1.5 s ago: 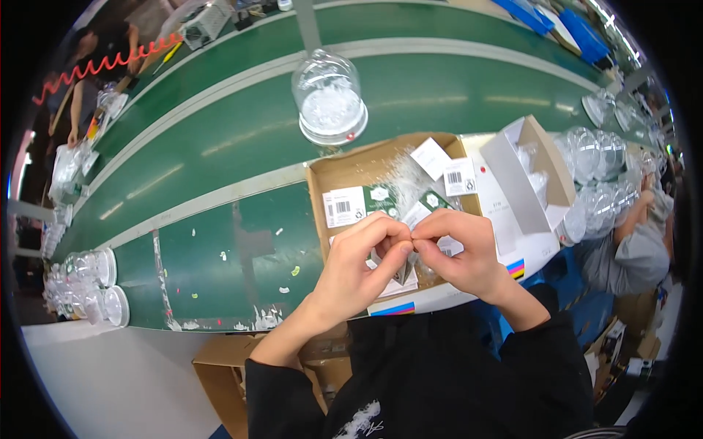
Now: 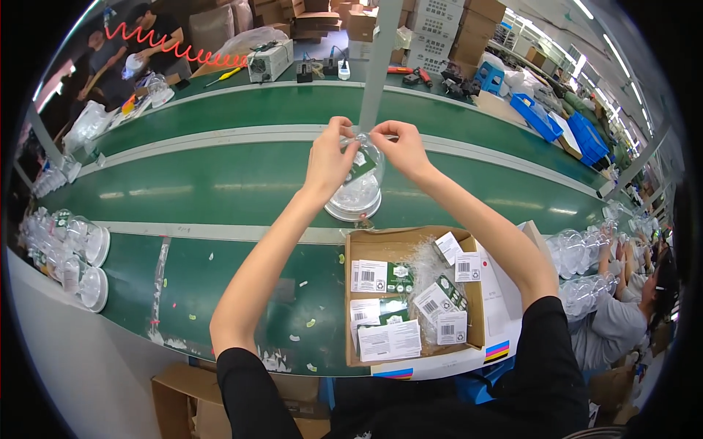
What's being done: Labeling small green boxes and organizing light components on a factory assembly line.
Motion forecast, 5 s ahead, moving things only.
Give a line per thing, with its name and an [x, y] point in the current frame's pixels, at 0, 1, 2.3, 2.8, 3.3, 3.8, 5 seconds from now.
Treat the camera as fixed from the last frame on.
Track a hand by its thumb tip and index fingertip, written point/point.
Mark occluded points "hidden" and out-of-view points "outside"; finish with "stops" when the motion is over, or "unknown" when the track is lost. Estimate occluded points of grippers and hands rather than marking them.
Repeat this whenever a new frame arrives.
clear dome lantern with white base: [354, 180] [339, 182] [323, 101] [339, 82] [349, 95] stops
green and white folded hang tag: [359, 165] [342, 165] [271, 126] hidden hidden hidden hidden
green and white folded hang tag: [389, 341] [389, 341] [389, 341] [389, 341] [389, 341] [389, 341] [392, 328]
left hand: [358, 143]/[348, 123] [349, 145]/[349, 131] [283, 89]/[284, 97] [305, 69]/[295, 70] [295, 156]/[286, 143] [316, 267]/[309, 242] [376, 330]/[372, 323]
right hand: [372, 136]/[372, 137] [352, 145]/[356, 150] [405, 197]/[394, 177] [395, 200]/[386, 181] [390, 196]/[382, 178] [381, 188]/[377, 174] [430, 251]/[433, 244]

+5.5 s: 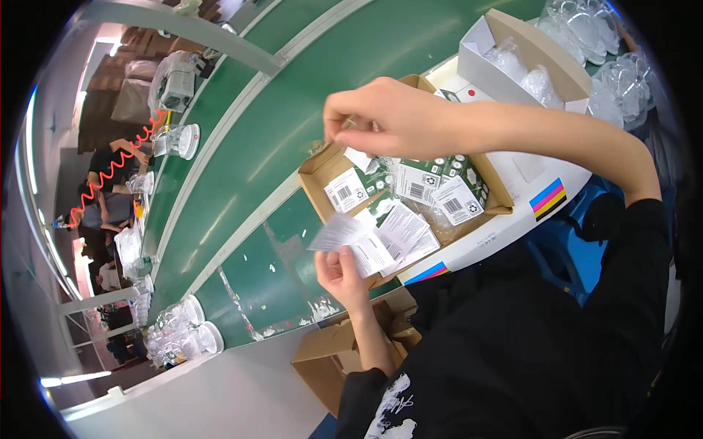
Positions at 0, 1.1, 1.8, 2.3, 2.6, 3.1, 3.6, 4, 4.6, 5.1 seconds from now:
green and white folded hang tag: [350, 243] [402, 259] [400, 232] [427, 267] [443, 288] [441, 290] [426, 245] [438, 238] [438, 240] [451, 260]
left hand: [342, 249]/[335, 240] [394, 237]/[392, 229] [441, 229]/[448, 218] [441, 227]/[439, 216] [454, 252]/[463, 251] [444, 249]/[448, 256] [406, 221]/[407, 219] [441, 240]/[436, 220] [446, 242]/[438, 219] [436, 234]/[439, 219]
right hand: [346, 143]/[348, 137] [419, 249]/[418, 239] [433, 206]/[436, 204] [454, 222]/[455, 215] [458, 217]/[464, 207] [449, 249]/[439, 236] [438, 281]/[436, 271] [456, 219]/[457, 209] [457, 218]/[458, 212] [452, 230]/[451, 220]

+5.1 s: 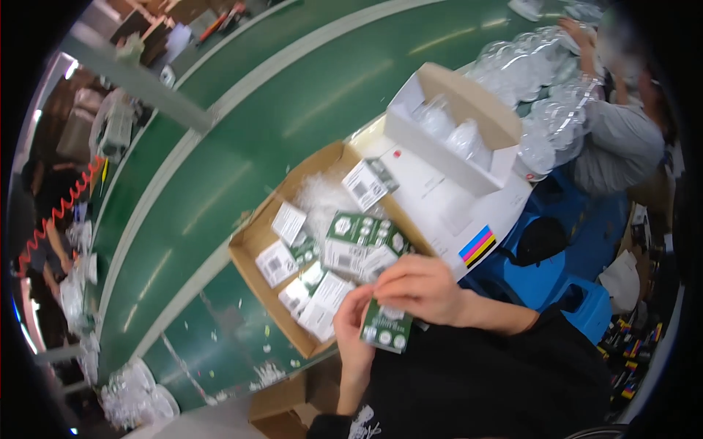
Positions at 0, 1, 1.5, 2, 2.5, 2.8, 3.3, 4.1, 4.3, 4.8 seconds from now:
green and white folded hang tag: [386, 326] [363, 323] [353, 330] [384, 316] hidden hidden hidden hidden hidden [373, 320]
left hand: [368, 302]/[369, 287] [338, 302]/[342, 301] [332, 310]/[330, 310] [368, 302]/[362, 293] [370, 302]/[366, 295] [372, 300]/[366, 295] [372, 304]/[367, 302] [364, 309]/[357, 306] stops
right hand: [382, 300]/[380, 293] [370, 321]/[359, 311] [365, 326]/[351, 317] [375, 304]/[371, 297] [383, 296]/[377, 293] [381, 297]/[377, 294] [382, 300]/[376, 298] [374, 307]/[370, 303] stops

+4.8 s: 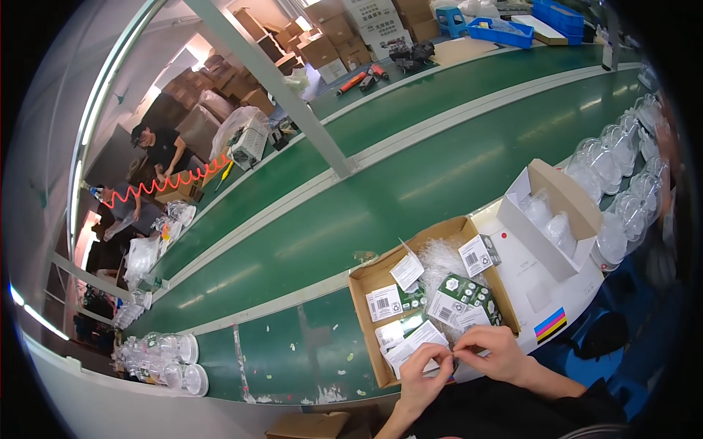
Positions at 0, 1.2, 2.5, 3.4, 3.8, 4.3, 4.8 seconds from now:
green and white folded hang tag: [453, 365] [448, 297] [448, 257] stops
green and white folded hang tag: hidden [428, 344] [394, 356] [414, 347] [426, 350] [428, 352] [429, 369]
left hand: [450, 356]/[446, 352] [425, 351]/[411, 329] [380, 359]/[377, 349] [409, 354]/[407, 344] [420, 350]/[410, 340] [419, 352]/[416, 344] [419, 354]/[419, 353]
right hand: [459, 355]/[460, 348] [479, 289]/[478, 284] [429, 307]/[435, 303] [462, 296]/[462, 270] [471, 318]/[469, 297] [461, 340]/[457, 335] [475, 331]/[466, 328]

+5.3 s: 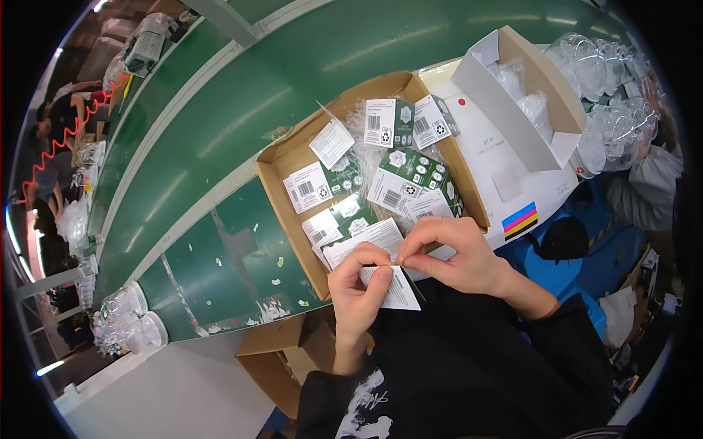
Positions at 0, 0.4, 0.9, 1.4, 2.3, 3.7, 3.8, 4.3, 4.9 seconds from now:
green and white folded hang tag: [394, 288] [400, 290] [427, 269] [408, 267] [393, 269] hidden hidden hidden hidden
left hand: [389, 266]/[387, 263] [395, 269]/[394, 265] [422, 254]/[419, 249] [406, 250]/[403, 246] [390, 244]/[388, 240] [366, 245]/[367, 244] [363, 243]/[363, 242] [353, 239]/[352, 239] unknown
right hand: [409, 261]/[407, 255] [416, 268]/[418, 264] [439, 237]/[449, 235] [427, 239]/[433, 236] [412, 247]/[407, 239] unknown

